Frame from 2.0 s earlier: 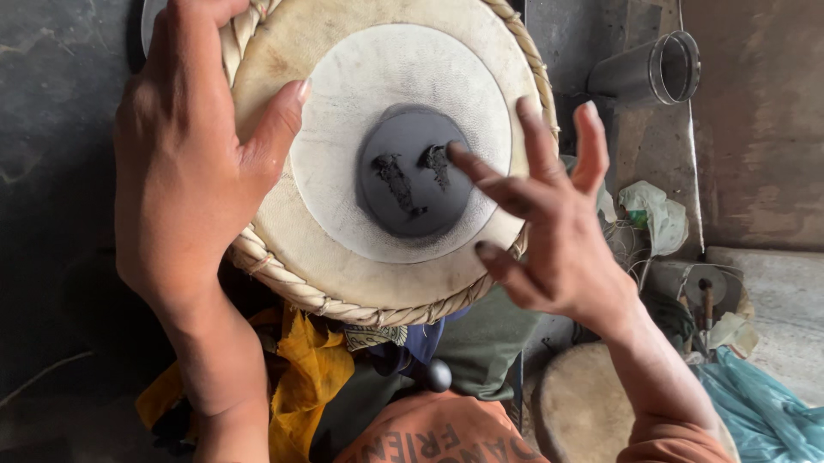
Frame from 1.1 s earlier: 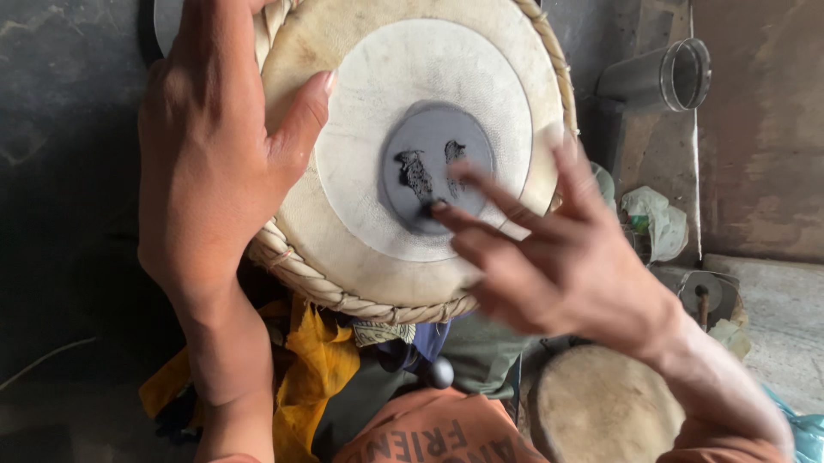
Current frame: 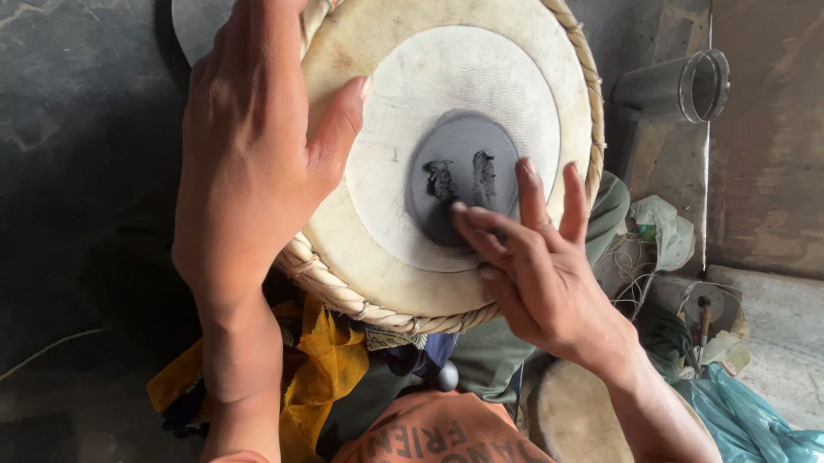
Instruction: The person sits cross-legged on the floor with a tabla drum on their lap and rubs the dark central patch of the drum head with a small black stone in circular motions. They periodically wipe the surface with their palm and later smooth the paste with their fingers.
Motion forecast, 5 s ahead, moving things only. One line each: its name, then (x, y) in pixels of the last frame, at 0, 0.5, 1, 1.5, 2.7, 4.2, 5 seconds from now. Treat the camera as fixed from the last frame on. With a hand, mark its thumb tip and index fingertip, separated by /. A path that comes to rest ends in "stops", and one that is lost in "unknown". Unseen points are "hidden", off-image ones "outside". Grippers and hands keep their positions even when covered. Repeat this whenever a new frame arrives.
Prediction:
left hand: (355, 80)/outside (343, 95)/(319, 52) (348, 92)/(321, 61) (350, 89)/(324, 61) (343, 106)/(321, 71) (335, 107)/(312, 85) (335, 108)/(320, 85)
right hand: (486, 245)/(463, 198) (470, 260)/(458, 226) (478, 230)/(446, 200) (487, 227)/(467, 189) (483, 210)/(453, 180) (473, 245)/(450, 218) (476, 220)/(439, 192)

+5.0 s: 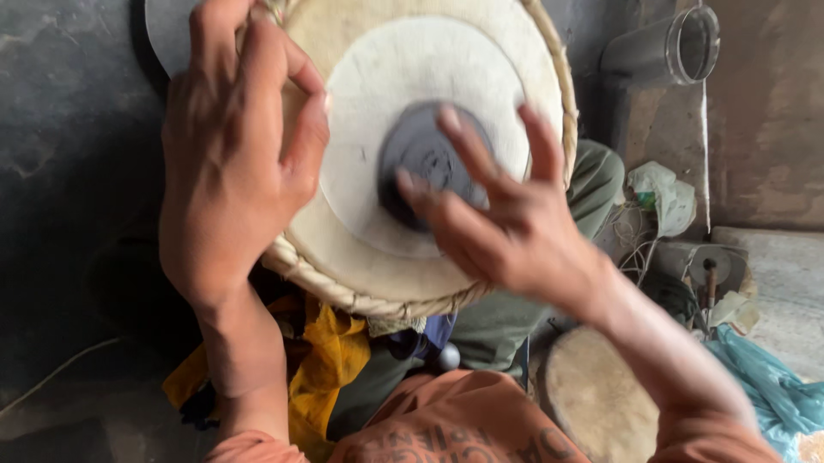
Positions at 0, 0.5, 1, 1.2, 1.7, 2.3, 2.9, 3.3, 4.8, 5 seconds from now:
tabla drum with black central patch: (417, 141) (417, 142) (417, 143) (415, 145) (416, 146) (416, 144) (395, 132) (415, 137) (383, 141) (381, 129)
left hand: (309, 107)/(290, 86) (313, 96)/(284, 56) (314, 101)/(288, 89) (314, 107)/(288, 95) (307, 106)/(282, 95) (310, 111)/(289, 93) (301, 97)/(189, 26) (332, 104)/(278, 62) (275, 166)/(218, 162) (228, 117)/(156, 93)
right hand: (461, 204)/(422, 179) (462, 196)/(417, 172) (442, 217)/(415, 190) (478, 178)/(460, 148) (471, 177)/(440, 140) (471, 175)/(443, 141) (507, 188)/(479, 155) (476, 183)/(472, 176) (543, 145)/(564, 85) (514, 134)/(491, 93)

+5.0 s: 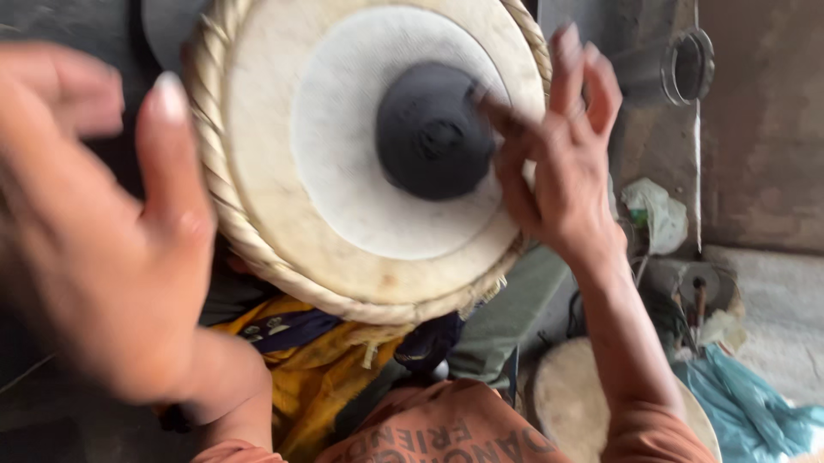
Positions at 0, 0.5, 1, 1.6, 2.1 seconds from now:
tabla drum with black central patch: (380, 139) (396, 142) (397, 142) (399, 138) (391, 139)
left hand: (227, 124)/(155, 98) (310, 107)/(251, 62) (296, 100)/(249, 53) (291, 90)/(246, 44) (299, 100)/(260, 72)
right hand: (513, 150)/(491, 109) (485, 169)/(468, 142) (477, 179)/(459, 153) (449, 186)/(426, 157) (485, 148)/(470, 119)

